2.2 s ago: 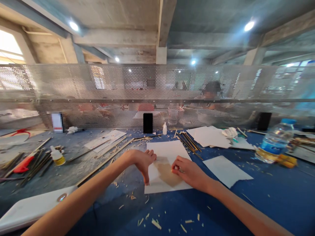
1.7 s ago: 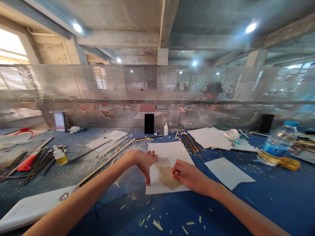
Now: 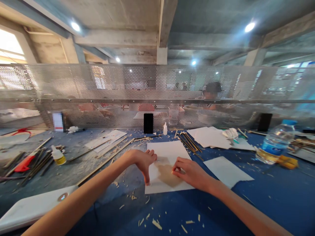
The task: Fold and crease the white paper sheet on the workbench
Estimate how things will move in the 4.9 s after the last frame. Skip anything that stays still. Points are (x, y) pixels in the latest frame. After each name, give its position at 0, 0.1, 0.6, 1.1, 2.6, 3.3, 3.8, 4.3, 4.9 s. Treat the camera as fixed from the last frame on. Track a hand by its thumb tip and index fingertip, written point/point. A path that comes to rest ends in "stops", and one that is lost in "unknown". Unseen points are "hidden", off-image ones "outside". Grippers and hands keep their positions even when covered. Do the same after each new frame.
small bamboo piece: (172, 172) (171, 174) (170, 176) (172, 173) (170, 179) (171, 173) (170, 177) (172, 174) (168, 182)
right hand: (174, 172)/(174, 174) (173, 174)/(173, 176) (172, 175)/(172, 177) (173, 174)/(173, 176) (171, 179)/(171, 179) (173, 174)/(172, 176) (171, 176)/(172, 178) (172, 175)/(172, 176) (171, 180)/(170, 180)

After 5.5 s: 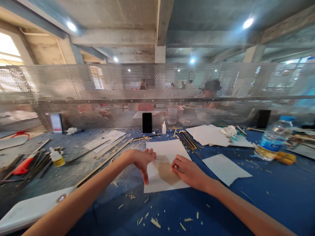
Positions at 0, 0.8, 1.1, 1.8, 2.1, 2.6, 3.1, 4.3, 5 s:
small bamboo piece: (172, 168) (168, 179) (170, 176) (170, 175) (171, 172) (168, 178) (171, 171) (169, 178) (170, 175)
right hand: (173, 170)/(173, 172) (170, 177)/(170, 177) (172, 174)/(172, 176) (172, 173)/(172, 176) (171, 173)/(172, 175) (170, 175)/(169, 178) (172, 173)/(171, 175) stops

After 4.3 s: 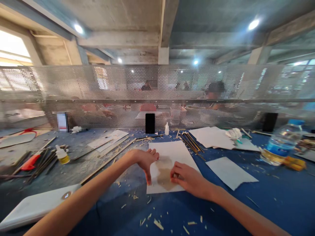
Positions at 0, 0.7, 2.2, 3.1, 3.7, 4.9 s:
small bamboo piece: (171, 180) (172, 177) (173, 174) (172, 177) (174, 172) (173, 175)

